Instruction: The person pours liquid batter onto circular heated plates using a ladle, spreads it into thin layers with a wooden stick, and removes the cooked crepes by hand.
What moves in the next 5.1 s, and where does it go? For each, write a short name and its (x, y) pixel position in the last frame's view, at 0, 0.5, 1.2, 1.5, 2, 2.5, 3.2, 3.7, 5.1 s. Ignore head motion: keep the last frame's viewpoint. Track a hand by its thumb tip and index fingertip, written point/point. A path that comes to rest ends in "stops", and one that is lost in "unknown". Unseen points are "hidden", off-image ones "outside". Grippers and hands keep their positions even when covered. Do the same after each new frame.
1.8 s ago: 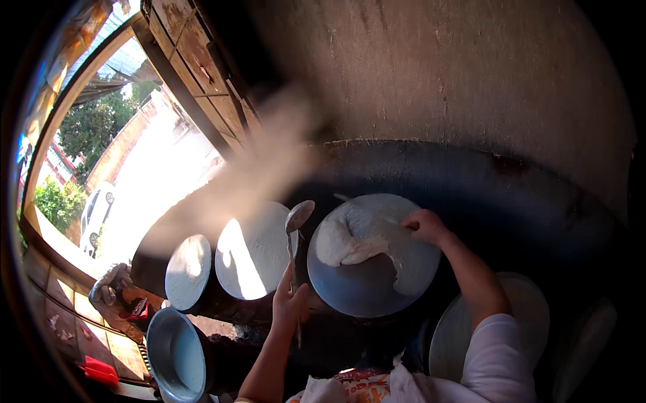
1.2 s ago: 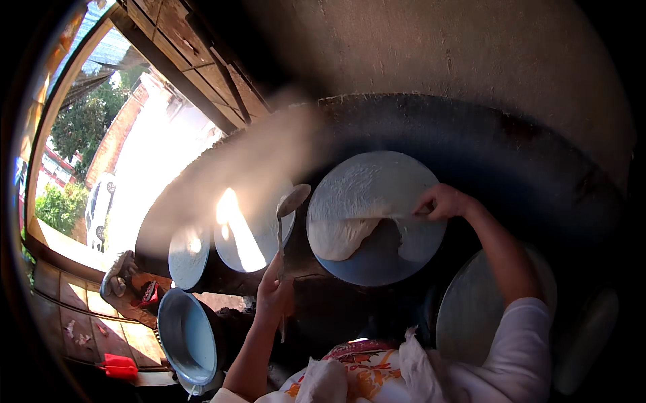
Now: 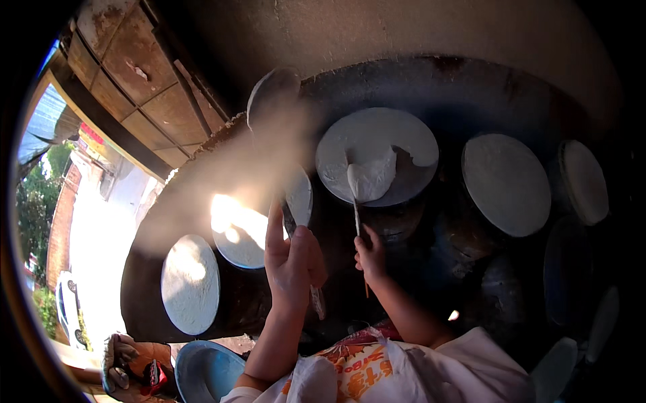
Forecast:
metal ladle: (284, 186) (263, 198) (367, 166) (373, 158) (377, 183) (463, 158) (580, 306) (588, 265) (560, 252)
flat wooden stick: (357, 220) (373, 216) (422, 179) (433, 189) (414, 167) (386, 287) (543, 332) (575, 314) (587, 279)
left hand: (300, 235)/(277, 204) (290, 248)/(272, 211) (363, 179)/(367, 179) (369, 168)/(368, 173) (363, 195)/(355, 217) (443, 160)/(436, 187) (577, 298)/(574, 302) (585, 270)/(586, 265) (552, 276)/(552, 255)
right hand: (356, 240)/(359, 229) (395, 240)/(397, 228) (446, 206)/(443, 196) (447, 218)/(444, 211) (426, 210)/(429, 195) (410, 309)/(409, 295) (527, 336)/(536, 333) (547, 329)/(555, 325) (577, 308)/(580, 299)

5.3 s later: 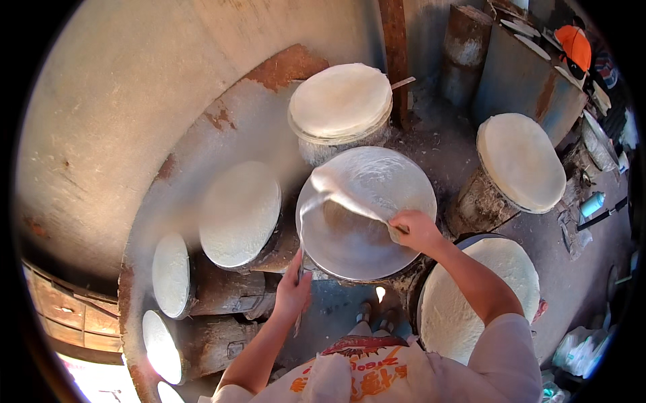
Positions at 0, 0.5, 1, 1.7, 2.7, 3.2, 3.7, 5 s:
metal ladle: (303, 237) (333, 273) (296, 281) (255, 243) (258, 246) (329, 249) (347, 254) outside
flat wooden stick: (363, 210) (380, 193) (357, 224) (401, 276) (372, 280) (404, 274) (394, 294) (315, 337)
left hand: (310, 275)/(302, 253) (322, 321)/(317, 297) (299, 332)/(291, 309) (254, 296)/(259, 269) (244, 300)/(242, 263) (318, 284)/(325, 268) (349, 273)/(342, 278) outside
right hand: (401, 228)/(393, 220) (406, 210)/(397, 203) (414, 220)/(399, 214) (414, 306)/(413, 293) (364, 310)/(371, 298) (413, 307)/(417, 296) (399, 325)/(400, 317) (331, 362)/(328, 350)

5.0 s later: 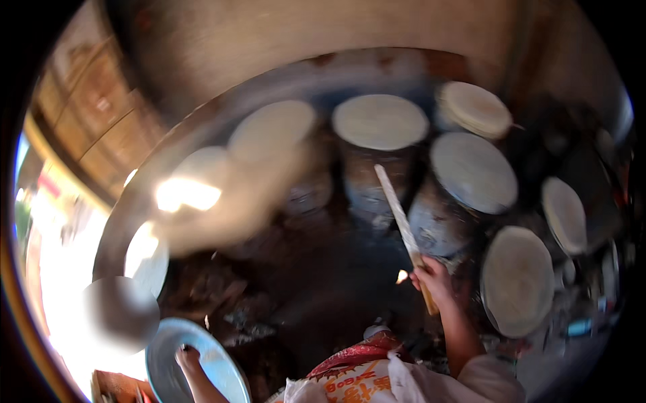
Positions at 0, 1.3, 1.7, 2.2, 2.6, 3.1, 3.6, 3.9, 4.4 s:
metal ladle: (186, 350) hidden hidden (203, 343) stops
flat wooden stick: (406, 234) (558, 252) (514, 209) (395, 130) (139, 195) (139, 235) (190, 209) (160, 217) (122, 242)
thin round crepe: (518, 281) (520, 278) (541, 264) (300, 238) (149, 262) (157, 268) (161, 274) (160, 277) (143, 260)
left hand: (183, 359)/(183, 362) (509, 232)/(508, 229) (523, 237)/(522, 232) (261, 262)/(256, 253) (123, 286)/(126, 288) (137, 298)/(139, 301) (132, 294)/(135, 297) (138, 305)/(141, 309) (139, 288)/(133, 288)
right hand: (405, 265)/(404, 255) (544, 297)/(548, 303) (562, 311)/(564, 310) (389, 207)/(400, 208) (177, 208)/(184, 202) (159, 228)/(159, 225) (209, 195)/(207, 191) (170, 208)/(171, 205) (147, 231)/(148, 228)

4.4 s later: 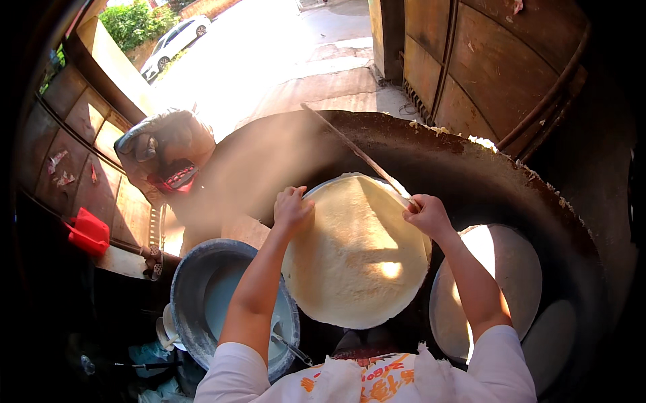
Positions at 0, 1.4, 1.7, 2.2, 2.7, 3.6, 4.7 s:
metal ladle: (285, 343) hidden hidden hidden hidden (270, 343) (84, 353)
flat wooden stick: (365, 158) hidden hidden hidden hidden (283, 327) (159, 346)
thin round crepe: (355, 252) outside hidden hidden hidden hidden hidden
thin round crepe: (338, 179) outside hidden hidden hidden hidden hidden

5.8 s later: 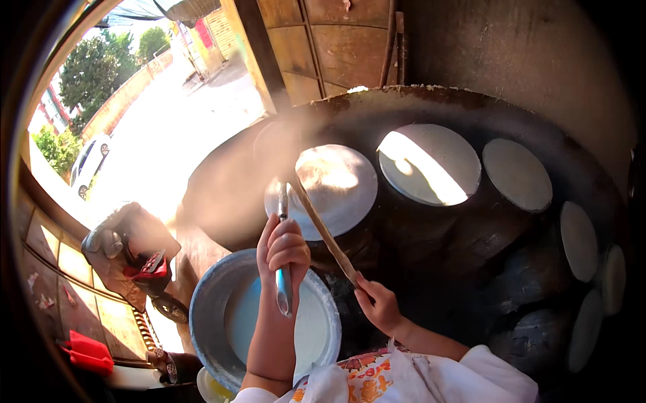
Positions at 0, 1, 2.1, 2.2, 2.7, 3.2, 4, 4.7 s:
metal ladle: (282, 196) (330, 165) (279, 201) (278, 199) (298, 196) (300, 199) (279, 208) (299, 198)
flat wooden stick: (329, 240) (368, 172) (344, 173) (333, 168) (335, 169) (339, 157) (316, 183) (331, 199)
left hand: (275, 214)/(270, 240) (329, 175)/(324, 165) (272, 216)/(272, 234) (273, 220)/(275, 240) (300, 218)/(307, 233) (304, 230)/(313, 212) (286, 238)/(299, 251) (298, 215)/(308, 233)
right hand: (358, 292)/(359, 276) (377, 208)/(375, 206) (353, 206)/(349, 200) (341, 202)/(338, 195) (366, 186)/(357, 181) (363, 172)/(355, 168) (353, 181)/(344, 179) (378, 200)/(368, 199)

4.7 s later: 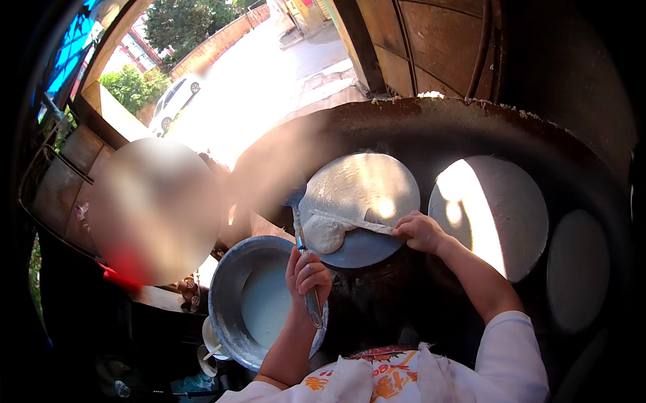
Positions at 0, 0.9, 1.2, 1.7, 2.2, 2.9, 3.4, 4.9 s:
metal ladle: (298, 232) (185, 292) (223, 283) (323, 238) (329, 235) (324, 267) outside hidden
flat wooden stick: (358, 222) (349, 256) (367, 280) (401, 249) (417, 235) (361, 234) (358, 357) hidden
left hand: (292, 249)/(292, 270) (196, 316)/(191, 303) (228, 309)/(226, 281) (325, 274)/(326, 243) (328, 238)/(319, 253) (316, 271)/(304, 290) outside unknown
right hand: (409, 239)/(399, 234) (340, 266)/(349, 257) (364, 298)/(371, 286) (412, 288)/(412, 276) (433, 272)/(432, 264) (380, 288)/(385, 272) (353, 381)/(363, 369) unknown

